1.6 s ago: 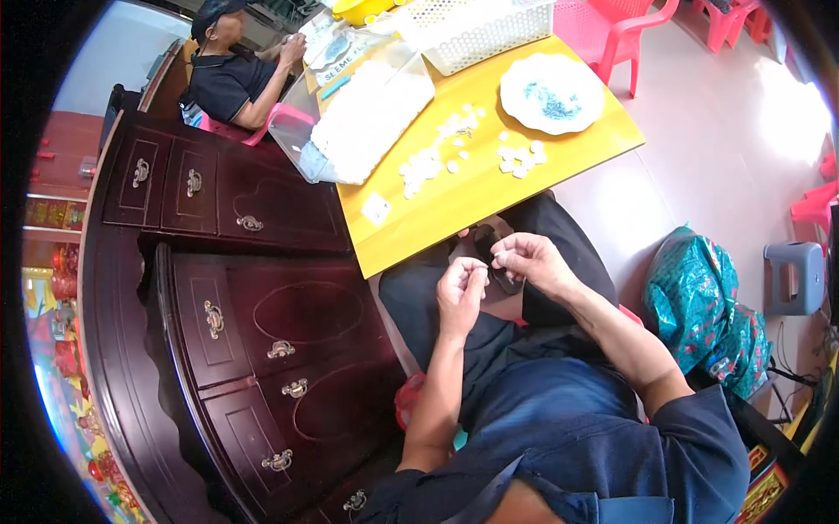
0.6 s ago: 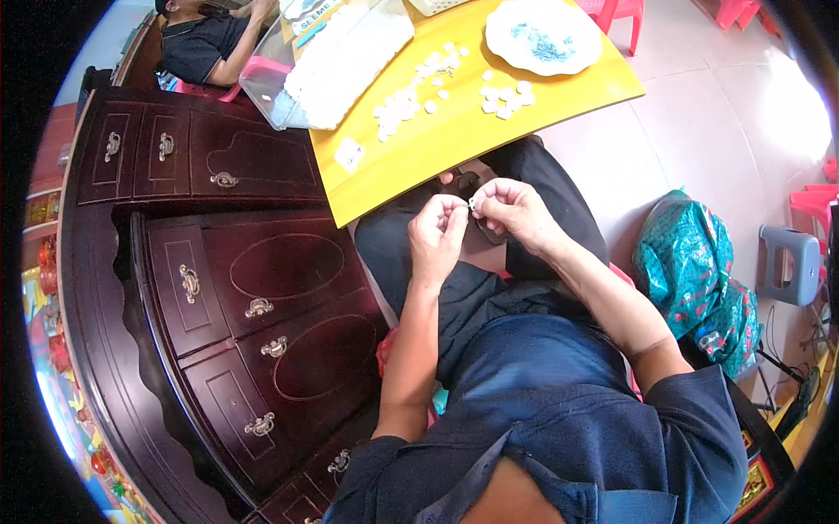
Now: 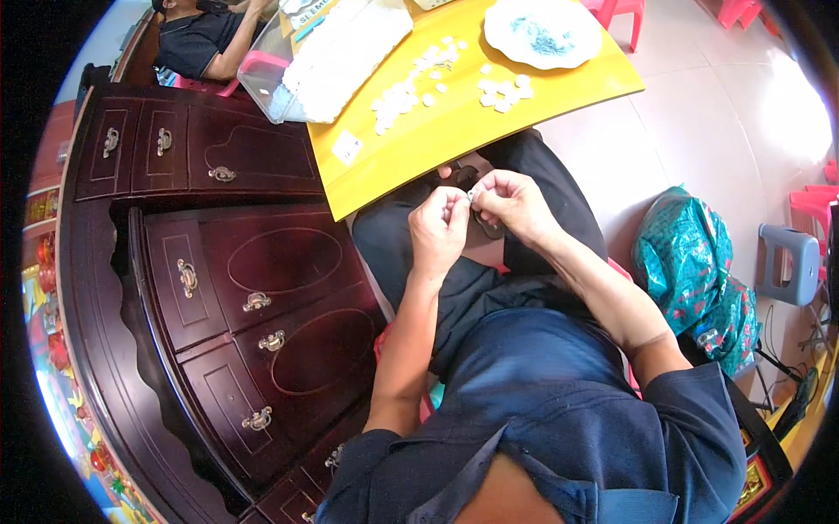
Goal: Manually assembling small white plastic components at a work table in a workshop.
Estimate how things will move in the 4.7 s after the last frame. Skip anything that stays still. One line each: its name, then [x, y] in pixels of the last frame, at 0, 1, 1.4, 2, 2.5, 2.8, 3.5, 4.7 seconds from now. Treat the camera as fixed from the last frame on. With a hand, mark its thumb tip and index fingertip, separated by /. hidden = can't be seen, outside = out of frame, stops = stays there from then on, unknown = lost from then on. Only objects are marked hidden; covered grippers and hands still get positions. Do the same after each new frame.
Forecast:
small white plastic base: [471, 196] [489, 175] [488, 174] [486, 175] [484, 177] [477, 184] [476, 188] [473, 192]
small white plastic cap: [429, 100] [429, 100] [429, 100] [423, 116] [438, 153] [450, 181] [462, 188] [470, 193]
left hand: [463, 200]/[463, 200] [433, 143]/[433, 134] [433, 118]/[426, 101] [428, 122]/[421, 119] [439, 161]/[446, 149] [445, 179]/[449, 168] [457, 185]/[461, 173] [466, 187]/[472, 178]
right hand: [475, 195]/[475, 197] [496, 172]/[493, 176] [495, 170]/[493, 175] [492, 171]/[489, 177] [492, 174]/[489, 178] [484, 177]/[483, 185] [483, 180]/[480, 186] [477, 187]/[473, 191]

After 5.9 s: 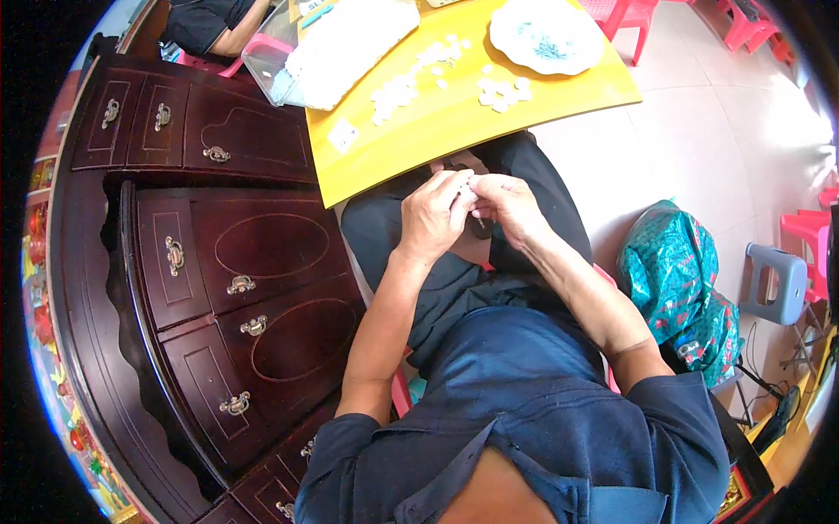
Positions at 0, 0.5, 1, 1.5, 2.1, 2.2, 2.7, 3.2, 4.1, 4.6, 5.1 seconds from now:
small white plastic base: [468, 189] [473, 178] [509, 134] [540, 96] stops
small white plastic cap: [467, 189] [472, 178] [508, 134] [540, 96] stops
small white plastic base: hidden hidden hidden [444, 84] [444, 84] [444, 84] [444, 84] [455, 116] [476, 182] [471, 188] [470, 188]
left hand: [468, 192]/[469, 175] [477, 187]/[476, 167] [435, 115]/[415, 89] [434, 107]/[425, 94] [438, 99]/[436, 105] [440, 101]/[439, 107] [440, 113]/[434, 112] [397, 172]/[400, 175] [454, 180]/[457, 177] [459, 187]/[458, 177] [460, 186]/[456, 174]
right hand: [475, 181]/[468, 188] [483, 174]/[473, 182] [520, 120]/[523, 121] [540, 96]/[549, 94] [552, 91]/[557, 85] [549, 96]/[553, 88] [460, 82]/[464, 80] [447, 79]/[457, 72] [478, 181]/[471, 173] [473, 187]/[477, 178] [473, 188]/[479, 181]

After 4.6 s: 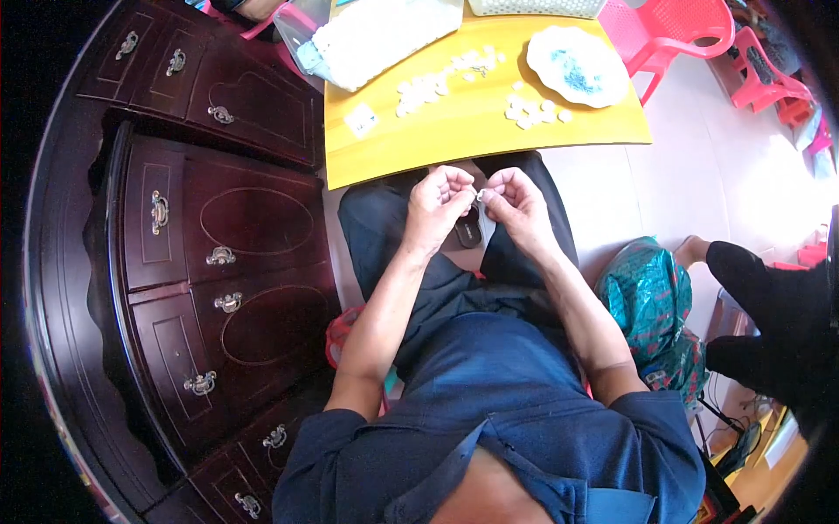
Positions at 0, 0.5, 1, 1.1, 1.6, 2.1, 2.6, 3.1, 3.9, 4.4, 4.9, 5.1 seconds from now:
small white plastic base: [481, 195] [480, 196] [482, 197] [481, 197] [481, 198] [492, 184] [491, 183] [491, 185] [492, 183] [488, 186] stops
left hand: [470, 192]/[471, 182] [471, 191]/[468, 180] [475, 193]/[474, 184] [475, 192]/[473, 182] [474, 192]/[475, 183] [435, 133]/[430, 104] [455, 127]/[454, 107] [460, 125]/[459, 120] [468, 175]/[473, 161] [475, 188]/[481, 169] stops
right hand: [484, 195]/[489, 187] [484, 196]/[490, 190] [484, 197]/[499, 200] [483, 197]/[500, 200] [483, 198]/[501, 204] [497, 183]/[513, 187] [497, 181]/[512, 187] [496, 182]/[511, 188] [498, 182]/[513, 186] [493, 185]/[507, 190] [493, 186]/[507, 191] unknown

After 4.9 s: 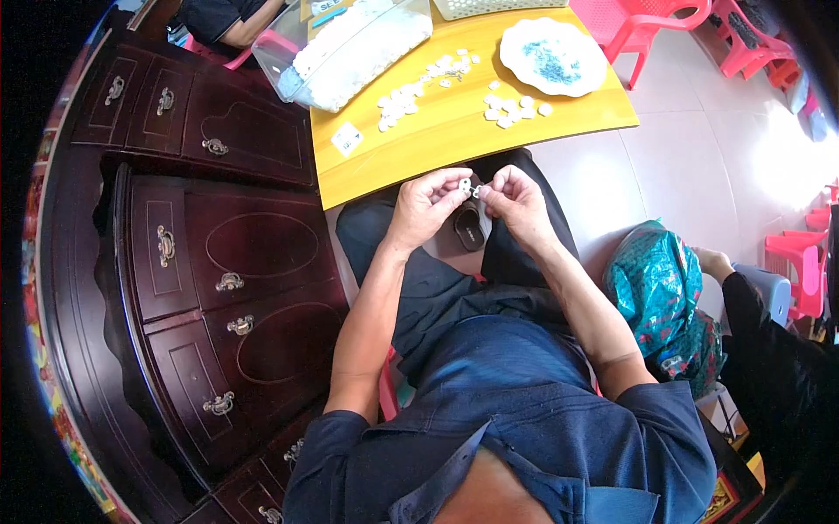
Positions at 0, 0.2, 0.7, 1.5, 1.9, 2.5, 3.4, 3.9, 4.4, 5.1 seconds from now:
small white plastic cap: [464, 185] [465, 185] [471, 192] [470, 197] [469, 196] [478, 192] [480, 193] [483, 189] [488, 123] [491, 122]
left hand: [464, 195]/[468, 174] [465, 196]/[469, 174] [468, 197]/[474, 180] [468, 203]/[475, 188] [472, 208]/[475, 180] [481, 202]/[479, 181] [485, 198]/[483, 183] [486, 195]/[484, 184] [486, 124]/[484, 120] [455, 132]/[452, 125]

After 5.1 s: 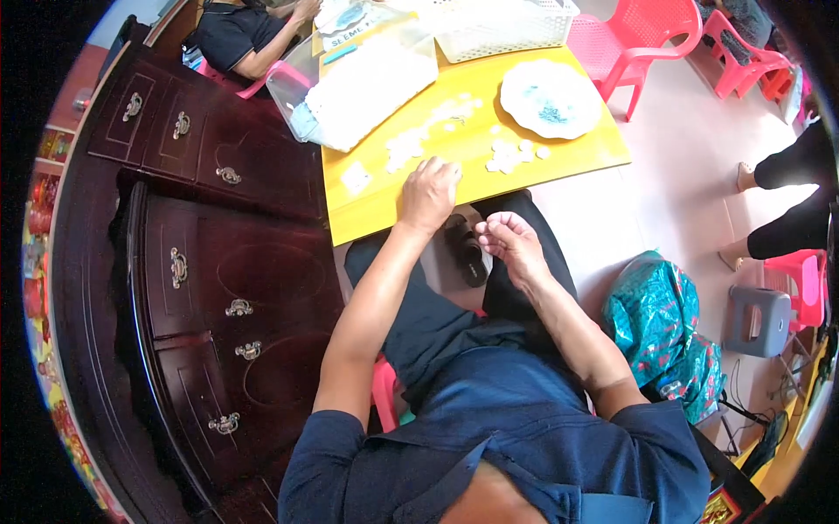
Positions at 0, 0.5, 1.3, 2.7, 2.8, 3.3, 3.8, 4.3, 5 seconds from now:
small white plastic base: hidden hidden [493, 224] [490, 223] [490, 224] [481, 229] [474, 235] stops
left hand: [459, 175]/[456, 168] [492, 216]/[491, 211] [437, 147]/[431, 121] [457, 210]/[453, 201] [457, 210]/[454, 205] [456, 229]/[455, 227] [463, 235]/[466, 222] stops
right hand: [492, 221]/[490, 221] [503, 213]/[491, 220] [494, 224]/[493, 222] [492, 223]/[490, 223] [491, 224]/[489, 223] [484, 226]/[481, 226] [477, 232]/[474, 232] stops

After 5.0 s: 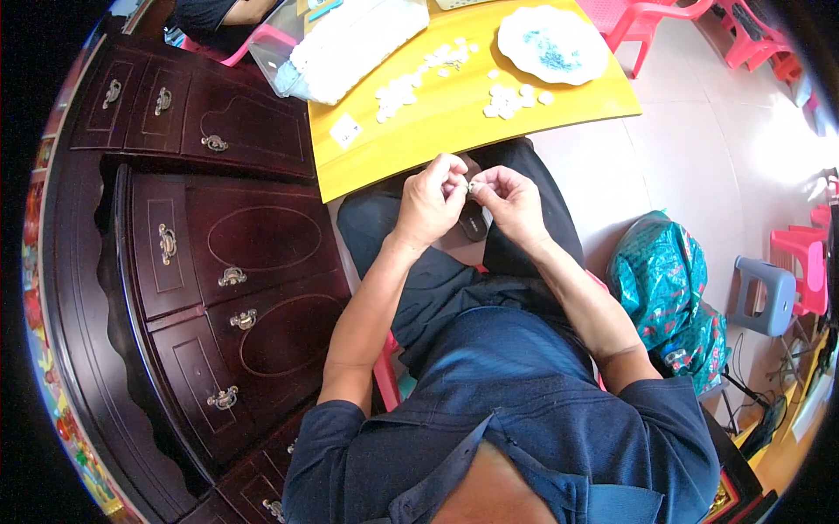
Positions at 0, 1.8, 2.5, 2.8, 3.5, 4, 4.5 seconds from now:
left hand: [462, 184]/[460, 172] [411, 120]/[409, 100] [417, 115]/[412, 112] [409, 111]/[405, 108] [429, 142]/[434, 137] [454, 175]/[457, 162] [461, 178]/[463, 163]

